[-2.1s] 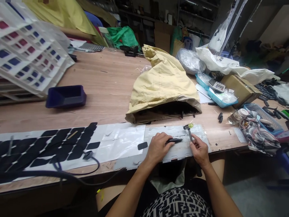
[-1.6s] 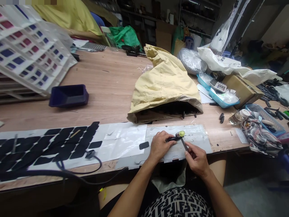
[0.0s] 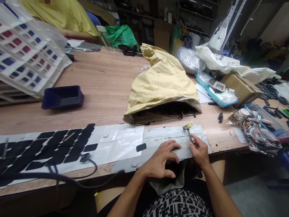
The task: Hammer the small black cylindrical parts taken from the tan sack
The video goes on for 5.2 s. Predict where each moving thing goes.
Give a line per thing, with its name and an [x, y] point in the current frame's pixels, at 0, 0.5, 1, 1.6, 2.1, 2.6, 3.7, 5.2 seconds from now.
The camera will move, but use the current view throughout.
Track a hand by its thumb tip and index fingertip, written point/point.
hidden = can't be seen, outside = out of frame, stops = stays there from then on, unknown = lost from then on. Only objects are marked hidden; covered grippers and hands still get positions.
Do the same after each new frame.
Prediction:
small hammer with yellow-tipped head: [191, 138] [190, 138] [190, 139] [189, 141] [181, 147] [183, 146] [191, 136] [191, 136]
small black cylindrical part: [182, 115] [180, 114] [175, 125] [172, 138] [169, 137] [171, 138] hidden hidden
small black cylindrical part: hidden hidden hidden hidden hidden hidden [161, 126] [173, 138]
left hand: [176, 177]/[178, 164] [183, 114]/[179, 115] [176, 128]/[173, 127] [172, 139]/[173, 136] [172, 138]/[174, 136] [172, 138]/[173, 136] [168, 127]/[166, 124] [173, 140]/[174, 136]
right hand: [190, 142]/[189, 135] [190, 143]/[189, 135] [190, 143]/[189, 135] [189, 146]/[188, 137] [183, 153]/[178, 142] [185, 151]/[182, 142] [191, 140]/[191, 133] [191, 141]/[190, 133]

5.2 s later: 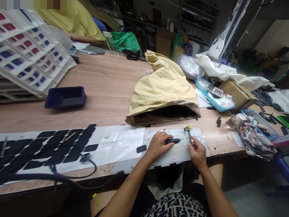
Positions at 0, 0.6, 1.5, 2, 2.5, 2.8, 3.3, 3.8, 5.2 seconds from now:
small hammer with yellow-tipped head: [190, 139] [182, 149] [193, 139] [192, 140] [191, 139] [192, 139] [191, 139] [189, 143] [192, 140]
small black cylindrical part: hidden hidden hidden hidden hidden hidden [172, 142] [172, 142] [172, 161]
left hand: [172, 142]/[173, 139] [172, 142]/[174, 139] [173, 143]/[174, 141] [171, 177]/[176, 170] [161, 111]/[158, 113] [163, 113]/[160, 114] [171, 144]/[171, 142] [172, 144]/[172, 141] [172, 162]/[173, 159]
right hand: [190, 144]/[190, 136] [183, 155]/[180, 144] [192, 143]/[193, 136] [191, 144]/[191, 137] [191, 144]/[191, 137] [191, 144]/[191, 137] [191, 144]/[191, 136] [189, 148]/[189, 140] [192, 143]/[192, 136]

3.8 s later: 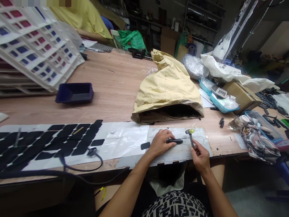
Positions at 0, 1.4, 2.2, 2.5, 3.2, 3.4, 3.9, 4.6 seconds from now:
small hammer with yellow-tipped head: [192, 142] [195, 139] [194, 139] [193, 139] [191, 143] [184, 150] [184, 149] [195, 139]
small black cylindrical part: [175, 141] [174, 160] hidden hidden hidden hidden hidden hidden
small black cylindrical part: hidden hidden hidden hidden [177, 140] [173, 140] [173, 139] [176, 157]
left hand: [175, 142]/[175, 140] [175, 161]/[175, 158] [162, 111]/[157, 113] [161, 112]/[158, 115] [174, 142]/[175, 139] [174, 141]/[175, 138] [174, 141]/[176, 138] [176, 159]/[177, 155]
right hand: [192, 148]/[191, 139] [194, 142]/[194, 135] [193, 143]/[193, 136] [194, 144]/[193, 136] [191, 148]/[191, 140] [185, 155]/[183, 145] [185, 154]/[181, 144] [194, 142]/[193, 135]

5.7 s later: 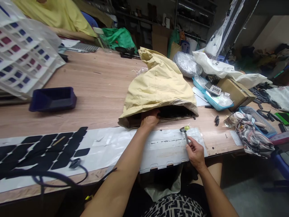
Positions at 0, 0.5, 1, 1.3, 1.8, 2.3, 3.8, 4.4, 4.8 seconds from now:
small hammer with yellow-tipped head: [187, 140] [188, 140] [188, 140] [184, 145] [177, 152] [176, 152] [188, 139] stops
small black cylindrical part: hidden [166, 125] [170, 142] [169, 141] [167, 142] [168, 142] hidden hidden hidden
left hand: [159, 117]/[161, 112] [165, 127]/[165, 125] [169, 145]/[170, 138] [167, 143]/[169, 140] [168, 143]/[170, 141] [168, 143]/[171, 142] [170, 175]/[174, 161] [166, 110]/[163, 114] [168, 131]/[165, 130]
right hand: [187, 145]/[186, 137] [187, 145]/[186, 137] [187, 145]/[187, 136] [185, 152]/[183, 142] [178, 158]/[175, 148] [178, 158]/[173, 147] [187, 144]/[187, 136] stops

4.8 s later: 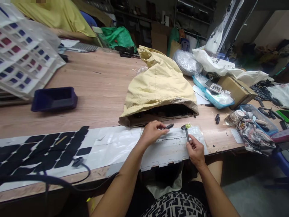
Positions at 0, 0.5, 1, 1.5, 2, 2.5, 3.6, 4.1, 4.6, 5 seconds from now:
small hammer with yellow-tipped head: [188, 138] [188, 138] [184, 142] [177, 150] [183, 145] [191, 137] [190, 137] [190, 138] [181, 148] [177, 151]
small black cylindrical part: [168, 127] [169, 141] [169, 140] [167, 139] [169, 139] [168, 157] hidden hidden hidden hidden
left hand: [169, 129]/[165, 129] [170, 143]/[169, 139] [169, 141]/[170, 139] [168, 142]/[170, 138] [169, 141]/[170, 139] [169, 161]/[170, 157] [162, 112]/[159, 113] [169, 141]/[170, 138] stops
right hand: [188, 142]/[187, 134] [188, 142]/[187, 134] [185, 148]/[184, 139] [179, 154]/[174, 145] [184, 151]/[182, 141] [190, 141]/[190, 133] [190, 141]/[189, 134] [190, 141]/[190, 133] [182, 153]/[180, 143] [178, 156]/[174, 146]

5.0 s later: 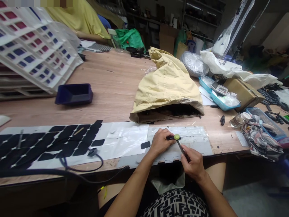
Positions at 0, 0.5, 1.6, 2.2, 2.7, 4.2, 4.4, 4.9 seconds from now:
small hammer with yellow-tipped head: [182, 149] [189, 142] [192, 138] [192, 138] [191, 141] [194, 138] stops
left hand: [174, 140]/[175, 138] [175, 140]/[175, 137] [176, 112]/[174, 114] [173, 139]/[172, 138] [174, 141]/[175, 138] [176, 175]/[178, 163] [180, 156]/[181, 145] [181, 108]/[178, 109]
right hand: [184, 154]/[180, 144] [190, 147]/[188, 138] [192, 143]/[191, 135] [192, 142]/[191, 135] [191, 146]/[191, 137] [193, 142]/[193, 135] stops

